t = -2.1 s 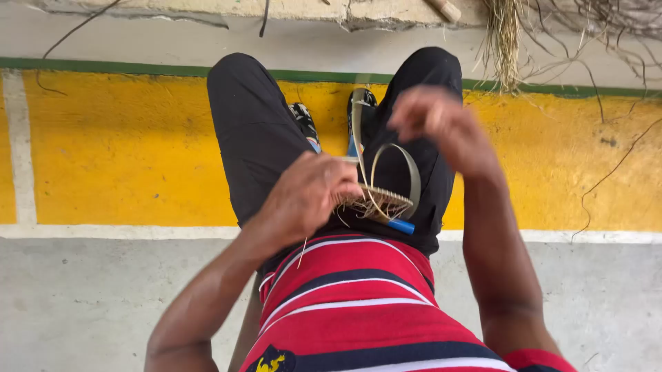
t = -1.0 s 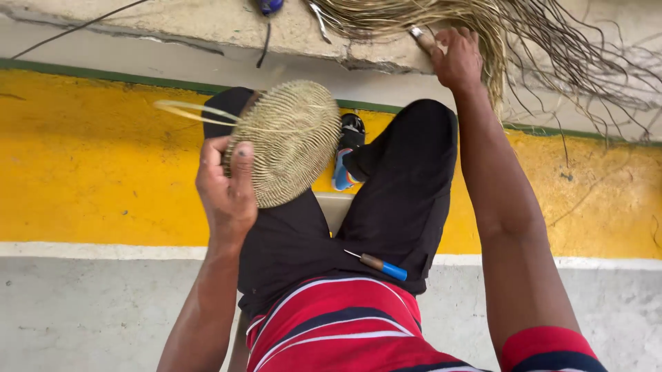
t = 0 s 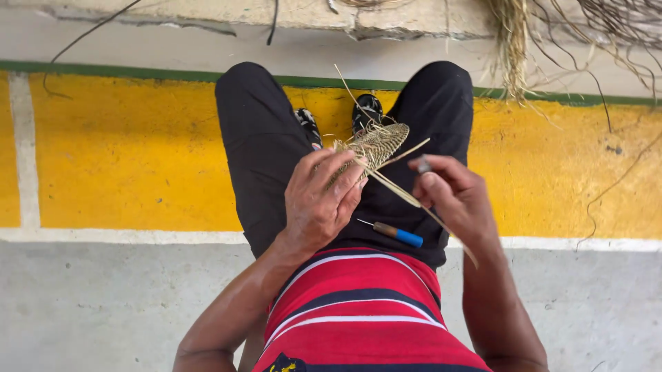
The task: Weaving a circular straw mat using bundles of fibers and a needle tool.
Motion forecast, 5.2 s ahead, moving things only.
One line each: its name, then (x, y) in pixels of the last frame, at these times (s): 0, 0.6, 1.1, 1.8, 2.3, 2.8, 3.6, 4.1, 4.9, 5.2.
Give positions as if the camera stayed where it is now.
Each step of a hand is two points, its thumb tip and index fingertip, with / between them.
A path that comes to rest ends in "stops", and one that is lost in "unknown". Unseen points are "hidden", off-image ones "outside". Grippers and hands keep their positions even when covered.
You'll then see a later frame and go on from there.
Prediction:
round woven straw mat: (370, 151) (384, 158) (385, 159) (385, 157) (391, 165) (390, 166) (391, 170) stops
small wooden-handled knife: (426, 169) (422, 201) (418, 206) (491, 156) (425, 205) (419, 211) (433, 206) (496, 186) (431, 207) (434, 206)
pale straw weaving strip: (409, 198) (397, 230) (377, 228) (398, 236) (397, 245) (380, 245) (415, 257) (411, 246) (424, 255) (437, 248)
left hand: (363, 182)/(362, 161) (379, 197)/(389, 176) (381, 199)/(390, 179) (368, 198)/(374, 179) (383, 201)/(394, 181) (383, 206)/(394, 183) (390, 210)/(399, 189) (381, 202)/(386, 186) (388, 207)/(396, 187) (387, 207)/(398, 188)
right hand: (426, 179)/(416, 168) (401, 200)/(419, 166) (395, 208)/(415, 174) (483, 157)/(510, 127) (407, 206)/(427, 176) (401, 211)/(419, 183) (415, 209)/(434, 172) (482, 187)/(489, 167) (411, 207)/(424, 180) (416, 205)/(428, 179)

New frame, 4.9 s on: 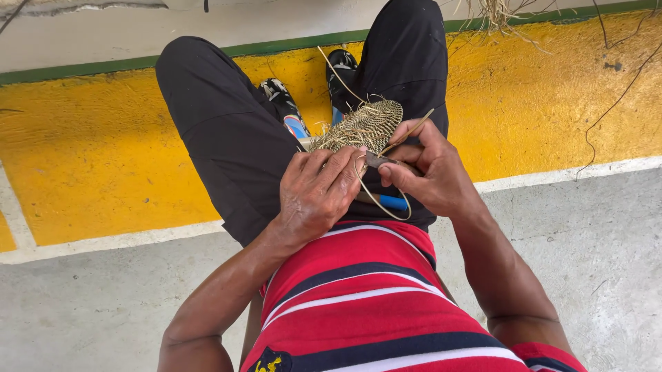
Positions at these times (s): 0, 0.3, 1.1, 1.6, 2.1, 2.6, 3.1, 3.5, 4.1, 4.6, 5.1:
round woven straw mat: (360, 129) (360, 129) (339, 120) (326, 136) (311, 116) (347, 127) (346, 123) (286, 105) (303, 119) (294, 111) (288, 92)
small wooden-handled knife: (389, 165) (393, 163) (440, 108) (410, 89) (346, 132) (373, 157) (417, 124) (384, 177) (349, 201) (367, 206) (367, 206)
pale straw weaving strip: (401, 217) (414, 208) (371, 132) (348, 133) (332, 175) (375, 200) (364, 193) (148, 91) (196, 94) (215, 85) (381, 68)
left hand: (359, 173)/(363, 150) (359, 173)/(364, 150) (320, 134)/(317, 111) (301, 127)/(300, 113) (309, 140)/(304, 111) (341, 162)/(344, 141) (328, 159)/(328, 136) (240, 103)/(235, 91) (258, 111)/(260, 103) (256, 105)/(258, 91) (327, 156)/(322, 113)
right hand: (386, 168)/(396, 138) (391, 166)/(401, 136) (437, 123)/(445, 97) (413, 97)/(411, 89) (344, 135)/(346, 102) (373, 160)/(378, 140) (412, 140)/(413, 119) (386, 187)/(385, 169) (357, 209)/(359, 198) (352, 199)/(352, 183) (351, 122)/(347, 99)

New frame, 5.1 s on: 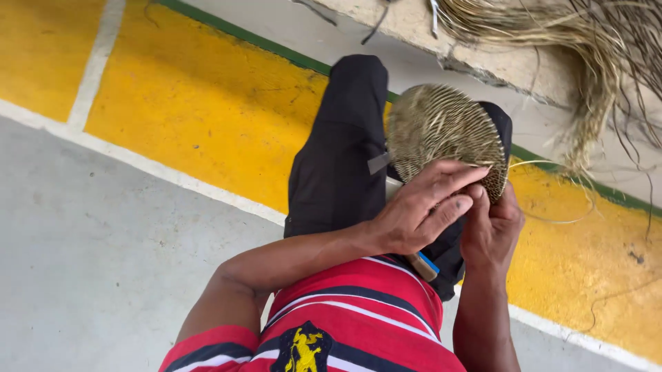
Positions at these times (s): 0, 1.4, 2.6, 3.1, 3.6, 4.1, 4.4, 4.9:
round woven straw mat: (445, 139) (424, 216) (458, 222) (461, 221) (467, 229) (455, 211) stops
pale straw weaving strip: (538, 163) (490, 214) (494, 242) (479, 237) (516, 185) (548, 166) (569, 154) outside
left hand: (466, 203)/(482, 170) (445, 246)/(456, 240) (459, 207)/(477, 204) (459, 209)/(478, 205) (467, 219)/(483, 220) (470, 185)/(474, 184) (470, 179)/(478, 177) (472, 179)/(479, 177)
right hand: (470, 187)/(473, 169) (444, 241)/(459, 241) (490, 184)/(485, 183) (505, 181)/(496, 173) (639, 98)/(621, 113) unknown

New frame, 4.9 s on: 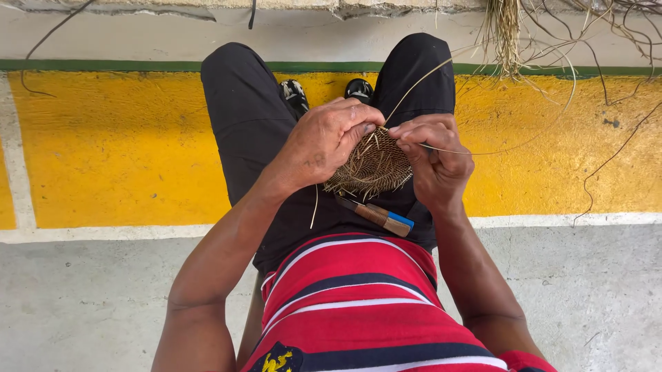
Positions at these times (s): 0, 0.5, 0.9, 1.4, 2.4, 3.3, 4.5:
round woven straw mat: (369, 163) (364, 166) (358, 167) (363, 171) (367, 197) (376, 188) (378, 160)
pale straw weaving strip: (564, 67) (555, 85) (544, 103) (527, 155) (399, 263) (383, 150) hidden
left hand: (373, 125)/(381, 119) (372, 127)/(381, 120) (371, 127)/(380, 119) (366, 147)/(378, 133) (370, 209)/(371, 194) (372, 178)/(371, 169) (368, 128)/(363, 122)
right hand: (396, 139)/(405, 137) (381, 139)/(387, 135) (377, 137)/(385, 134) (380, 150)/(387, 145) (386, 165)/(384, 164) (375, 110)/(356, 116) unknown

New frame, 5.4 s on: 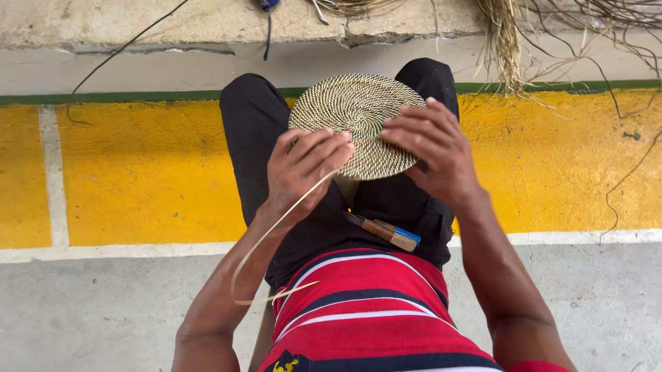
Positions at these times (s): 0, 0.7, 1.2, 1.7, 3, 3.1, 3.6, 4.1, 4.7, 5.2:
round woven straw mat: (358, 126) (358, 145) (360, 151) (360, 165) (351, 141) (351, 136) (350, 125) (352, 140) (375, 191) (376, 190)
long dark fiber strand: (129, 43) (129, 43) (129, 43) (129, 43) (129, 43) (129, 43) (129, 43) (129, 43) (129, 43) (258, 5)
pale straw weaving strip: (253, 248) (255, 272) (263, 262) (235, 235) (219, 190) (219, 190) (236, 182) (233, 149) (264, 115) (262, 112)
left hand: (339, 161)/(348, 146) (341, 174)/(351, 163) (340, 178)/(354, 163) (336, 189)/(350, 171) (312, 165)/(313, 156) (312, 158)/(314, 149) (310, 150)/(312, 142) (313, 148)/(318, 139) (340, 160)/(336, 158) (341, 158)/(339, 156)
right hand: (401, 160)/(386, 131) (402, 170)/(384, 154) (395, 175)/(381, 164) (402, 181)/(394, 167) (421, 152)/(412, 152) (424, 147)/(413, 145) (414, 145)/(407, 141) (448, 119)/(439, 122) outside outside

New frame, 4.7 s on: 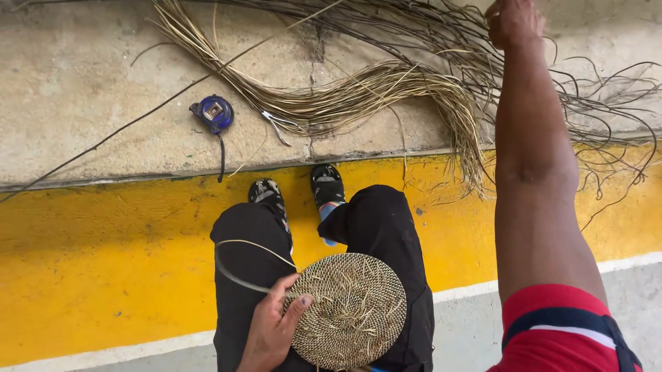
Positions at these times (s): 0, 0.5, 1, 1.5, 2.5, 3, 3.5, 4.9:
round woven straw mat: (345, 310) (348, 309) (348, 311) (348, 313) (376, 358) stops
long dark fiber strand: (191, 86) (196, 85) (186, 93) (167, 139) (215, 210) (419, 84) (440, 180) (154, 156)
pale straw weaving strip: (219, 248) (216, 245) (213, 251) (236, 257) (299, 315) stops
left hand: (308, 295)/(302, 280) (310, 295)/(306, 278) (310, 295)/(304, 277) (300, 308)/(293, 285) (351, 256)/(340, 257) (277, 129)/(274, 142) unknown
right hand: (496, 15)/(493, 12) (487, 17)/(488, 5) outside (510, 118)/(492, 112) (479, 324)/(473, 307) (511, 303)/(505, 288) (531, 299)/(526, 286) (537, 207)/(527, 202)

